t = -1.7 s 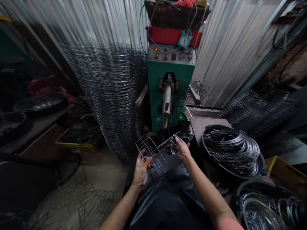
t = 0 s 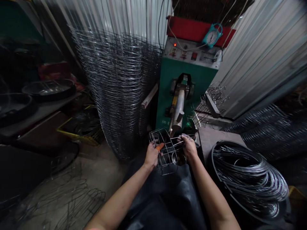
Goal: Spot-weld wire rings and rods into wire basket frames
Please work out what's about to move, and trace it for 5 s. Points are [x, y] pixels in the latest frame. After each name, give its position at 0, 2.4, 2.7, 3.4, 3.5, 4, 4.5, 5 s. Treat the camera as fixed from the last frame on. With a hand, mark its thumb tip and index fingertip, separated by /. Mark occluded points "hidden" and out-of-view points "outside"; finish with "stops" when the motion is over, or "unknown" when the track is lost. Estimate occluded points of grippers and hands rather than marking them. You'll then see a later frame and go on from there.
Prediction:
wire basket frame with arched handle: [166, 149] [166, 147] [166, 145] [165, 152] [166, 153] [158, 159] [162, 208] [160, 214]
left hand: [165, 142]/[158, 140] [163, 135]/[157, 135] [162, 138]/[158, 135] [164, 141]/[158, 139] [165, 141]/[158, 138] [140, 159]/[143, 151] [131, 163]/[130, 143] [162, 141]/[167, 132]

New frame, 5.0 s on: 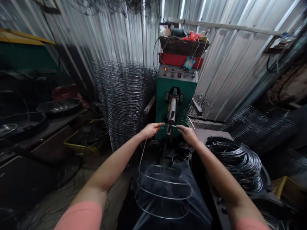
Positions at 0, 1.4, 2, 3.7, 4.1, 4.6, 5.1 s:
wire basket frame with arched handle: [165, 179] [166, 177] [167, 175] [165, 174] [166, 173] [154, 181] [157, 164]
left hand: [162, 131]/[164, 125] [163, 135]/[165, 135] [163, 136]/[164, 136] [139, 187]/[144, 198] [142, 181]/[144, 186] [144, 189]/[138, 182] [155, 169]/[146, 165]
right hand: [178, 131]/[176, 128] [174, 137]/[172, 137] [174, 136]/[172, 137] unknown

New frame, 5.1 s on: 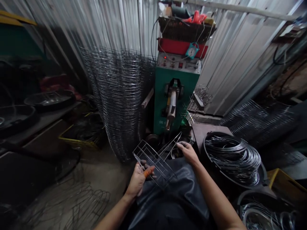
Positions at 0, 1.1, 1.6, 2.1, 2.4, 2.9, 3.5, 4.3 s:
wire basket frame with arched handle: [156, 161] [155, 151] [156, 148] [156, 148] [156, 148] [156, 147] [154, 143] [153, 143]
left hand: [154, 167]/[145, 162] [154, 149]/[146, 149] [154, 145]/[147, 145] [155, 142]/[148, 142] [154, 143]/[148, 142] [154, 142]/[147, 142] [155, 140]/[147, 139] [152, 143]/[146, 139]
right hand: [176, 143]/[177, 148] [171, 135]/[171, 139] [170, 131]/[170, 135] [170, 129]/[171, 133] [172, 129]/[172, 127] [172, 130]/[171, 130] [172, 129]/[171, 128] [184, 124]/[183, 123]

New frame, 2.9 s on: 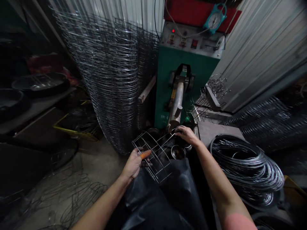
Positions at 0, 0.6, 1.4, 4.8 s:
wire basket frame with arched handle: [153, 154] [152, 149] [151, 150] [129, 184]
left hand: [151, 152]/[143, 148] [152, 149]/[142, 145] [148, 153]/[141, 145] [124, 209]/[121, 190]
right hand: [175, 134]/[174, 133] [175, 133]/[174, 132] [191, 129]/[190, 127] outside

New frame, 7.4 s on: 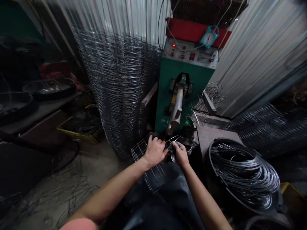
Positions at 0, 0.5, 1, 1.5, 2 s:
wire basket frame with arched handle: [152, 162] [153, 156] [153, 159] [153, 154] [150, 153]
left hand: [168, 150]/[165, 145] [168, 144]/[166, 141] [168, 141]/[165, 139] [166, 140]/[162, 139] [166, 138]/[162, 138]
right hand: [173, 141]/[173, 146] [172, 137]/[172, 141] [170, 149]/[168, 150] [165, 165]/[164, 169] [164, 163]/[162, 168]

